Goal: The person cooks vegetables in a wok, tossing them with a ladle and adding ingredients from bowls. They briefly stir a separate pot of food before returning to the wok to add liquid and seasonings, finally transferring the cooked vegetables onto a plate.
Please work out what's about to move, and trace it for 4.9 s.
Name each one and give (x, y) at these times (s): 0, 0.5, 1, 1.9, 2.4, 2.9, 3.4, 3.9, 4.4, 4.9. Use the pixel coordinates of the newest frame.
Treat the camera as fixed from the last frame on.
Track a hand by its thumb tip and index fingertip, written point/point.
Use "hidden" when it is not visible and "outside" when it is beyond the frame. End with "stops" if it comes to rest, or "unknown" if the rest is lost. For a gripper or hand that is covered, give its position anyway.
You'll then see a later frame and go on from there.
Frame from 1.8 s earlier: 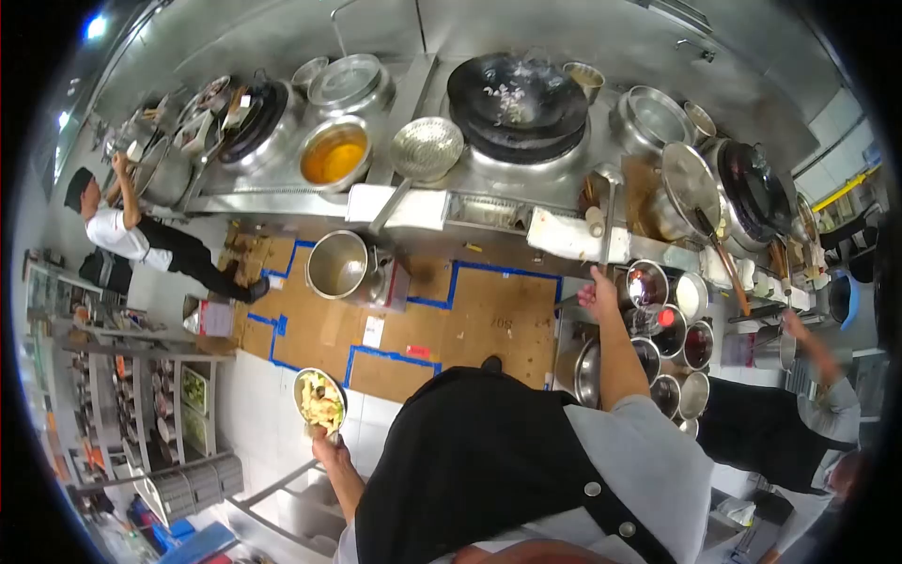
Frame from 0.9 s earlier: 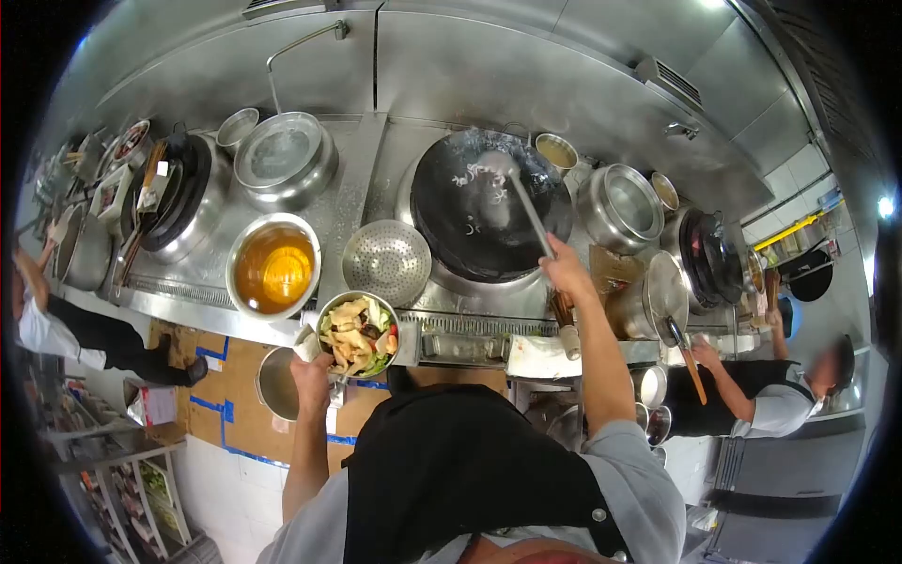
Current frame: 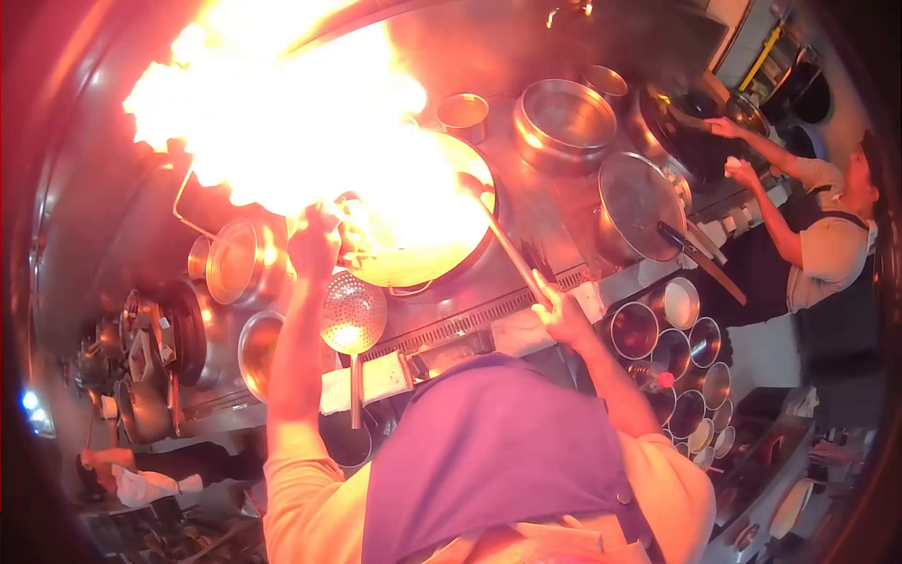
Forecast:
small steel bowl: (342, 228) (207, 95) (306, 394) (478, 446) outside outside outside hidden hidden hidden
long steel ladle with wooden handle: (503, 237) (529, 243) (517, 233) (476, 322) (386, 518) outside outside (474, 516) (716, 460) (720, 419)
white cloth: (310, 219) (173, 92) (299, 435) (470, 424) outside outside outside (473, 540) (472, 527) (484, 542)
black wok: (409, 209) (409, 209) (409, 209) (429, 309) (430, 317) stops
left hand: (326, 226)/(315, 220) (182, 98)/(167, 93) (309, 408)/(306, 401) (462, 437)/(459, 417) outside outside outside (484, 545)/(476, 540) (485, 528)/(479, 525) (494, 545)/(484, 543)
right hand: (535, 308)/(537, 271) (578, 312)/(573, 273) (565, 323)/(565, 281) (516, 401)/(509, 383) (437, 523)/(432, 529) outside (418, 563)/outside (529, 553)/(521, 541) (689, 501)/(701, 479) (704, 446)/(704, 440)

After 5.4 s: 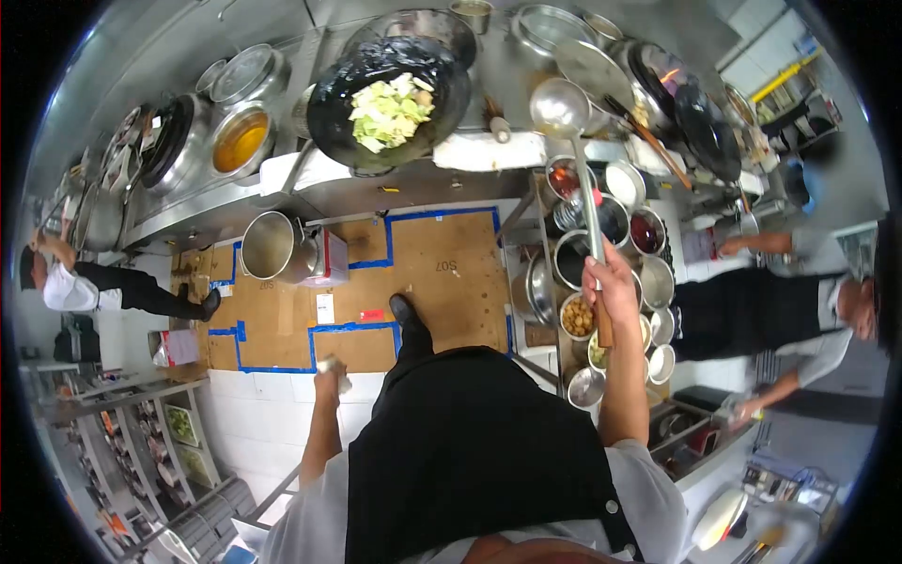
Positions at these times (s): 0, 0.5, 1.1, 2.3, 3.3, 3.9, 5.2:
long steel ladle with wooden handle: (582, 176) (407, 128) (418, 33) (409, 45) (208, 12) (246, 23) (243, 48)
white cloth: (334, 372) (363, 183) (358, 109) (359, 89) (222, 73) (216, 78) (213, 89)
black wok: (389, 104) (384, 104) (390, 54) (395, 47) (244, 43) (234, 49) (232, 58)
left hand: (340, 364)/(339, 359) (352, 169)/(371, 179) (366, 97)/(367, 95) (362, 85)/(359, 88) (224, 65)/(225, 67) (216, 71)/(217, 73) (213, 82)/(213, 83)
right hand: (589, 260)/(591, 231) (437, 199)/(444, 165) (447, 85)/(450, 59) (438, 77)/(438, 55) (237, 18)/(228, 5) (258, 39)/(265, 31) (271, 45)/(267, 35)

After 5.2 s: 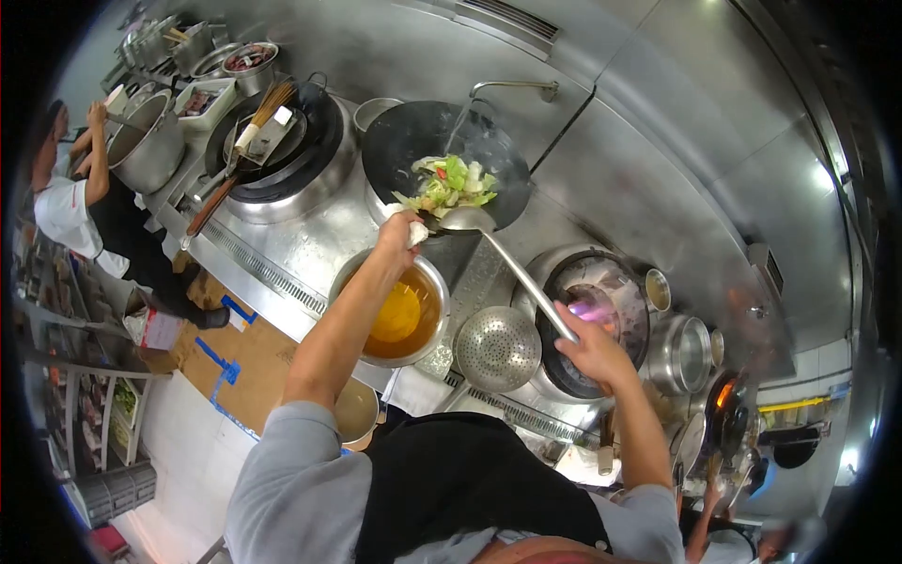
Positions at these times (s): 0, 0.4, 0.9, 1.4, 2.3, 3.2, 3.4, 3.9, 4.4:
long steel ladle with wooden handle: (510, 261) (501, 202) (481, 192) (511, 208) (540, 206) (579, 255) (625, 305) (635, 349) (645, 455)
white cloth: (409, 226) (421, 225) (416, 229) (413, 226) (412, 228) (444, 253) (466, 293) (557, 395) (578, 394)
black wok: (445, 168) (455, 167) (450, 172) (448, 169) (449, 169) (475, 191) (496, 217) (587, 323) (603, 335)
left hand: (416, 214)/(415, 216) (427, 212)/(426, 215) (423, 217)/(420, 219) (421, 213)/(419, 214) (421, 215)/(417, 215) (451, 246)/(447, 246) (477, 279)/(472, 280) (567, 385)/(563, 386) (587, 391)/(582, 388)
right hand: (558, 338)/(558, 297) (496, 250)/(509, 225) (481, 238)/(489, 213) (497, 255)/(511, 232) (528, 251)/(542, 232) (567, 312)/(577, 282) (596, 383)/(611, 351) (625, 390)/(627, 372) (632, 512)/(648, 488)

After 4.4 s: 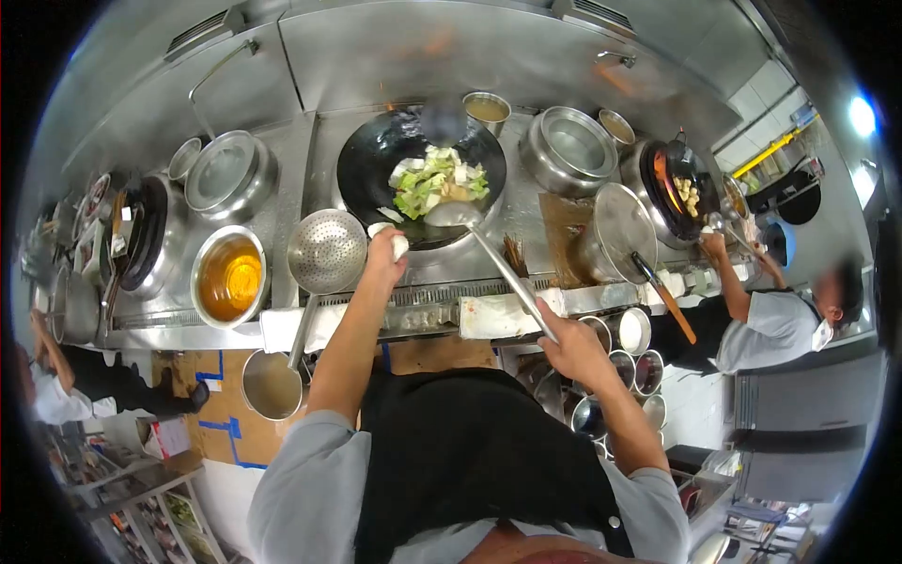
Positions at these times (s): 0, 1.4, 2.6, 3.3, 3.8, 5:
long steel ladle with wooden handle: (493, 254) (229, 394) (194, 115) (211, 352) (345, 401) (587, 521)
white cloth: (392, 240) (238, 393) (218, 421) (225, 350) (327, 420) (570, 534)
left hand: (398, 230)/(392, 231) (232, 390)/(249, 381) (229, 419)/(222, 409) (206, 340)/(231, 331) (337, 425)/(341, 412) (574, 537)/(569, 534)
right hand: (542, 336)/(536, 293) (283, 459)/(281, 454) (207, 150)/(213, 149) (280, 431)/(276, 426) (559, 508)/(554, 506) (640, 489)/(637, 487)

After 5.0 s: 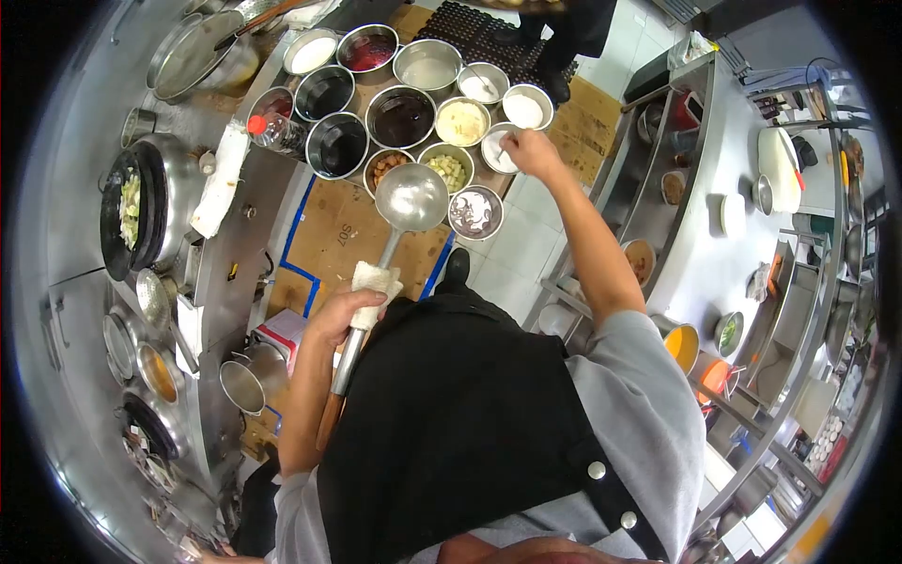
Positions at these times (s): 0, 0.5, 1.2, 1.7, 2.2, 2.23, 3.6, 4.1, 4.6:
long steel ladle with wooden handle: (386, 258) (405, 245) (415, 229) (423, 221) (399, 175) (400, 173) (381, 162) (389, 152) (339, 191)
white cloth: (374, 293) (389, 277) (401, 260) (404, 249) (376, 205) (377, 203) (359, 192) (372, 182) (325, 229)
small metal spoon: (505, 149) (519, 150) (533, 154) (543, 111) (529, 114) (529, 114) (496, 90) (520, 111) (472, 126)
left hand: (381, 294)/(386, 292) (397, 280)/(400, 283) (410, 261)/(413, 266) (411, 255)/(413, 255) (384, 212)/(385, 214) (384, 209)/(386, 212) (365, 196)/(369, 202) (376, 183)/(381, 188) (329, 233)/(335, 234)
right hand: (508, 139)/(511, 139) (541, 148)/(537, 150) (559, 158)/(553, 156) (562, 118)/(560, 117) (546, 114)/(544, 115) (547, 115)/(545, 116) (512, 88)/(508, 89) (530, 112)/(528, 111) (488, 125)/(486, 125)

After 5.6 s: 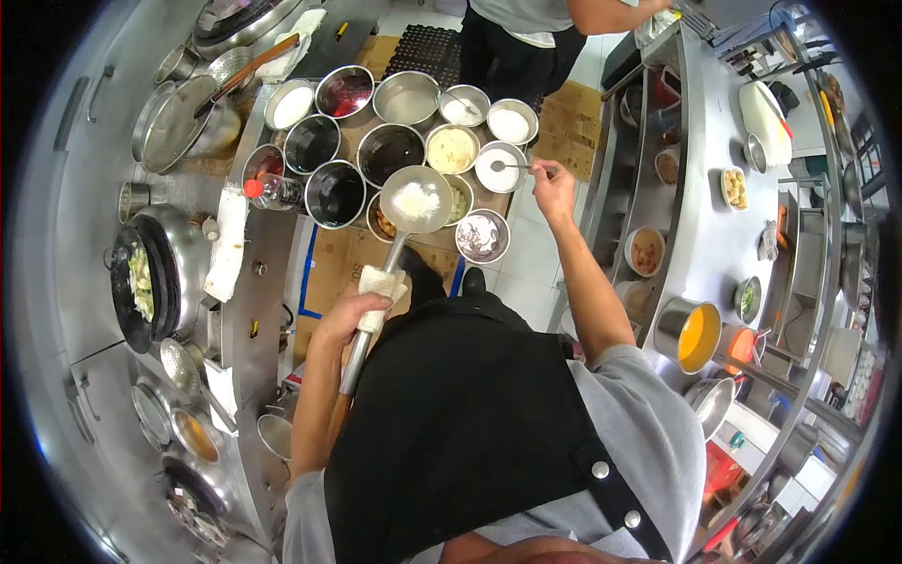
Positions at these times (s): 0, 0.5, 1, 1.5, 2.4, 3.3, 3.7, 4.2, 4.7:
long steel ladle with wooden handle: (393, 257) (408, 261) (414, 269) (398, 244) (139, 288) (122, 288) (128, 317) (132, 255) (165, 278)
white cloth: (381, 295) (398, 294) (403, 299) (382, 289) (177, 373) (150, 345) (151, 347) (212, 423) (214, 444)
left hand: (387, 299)/(391, 293) (405, 299)/(408, 298) (413, 304)/(415, 304) (383, 287)/(394, 294) (167, 372)/(174, 360) (147, 339)/(150, 337) (144, 346)/(152, 341) (208, 418)/(209, 414) (216, 447)/(213, 444)
right hand: (535, 165)/(534, 165) (535, 170)/(532, 170) (535, 169)/(532, 169) (535, 165)/(568, 150) (168, 301)/(161, 285) (136, 293)/(133, 283) (136, 316)/(138, 314) (163, 269)/(147, 251) (190, 291)/(180, 288)

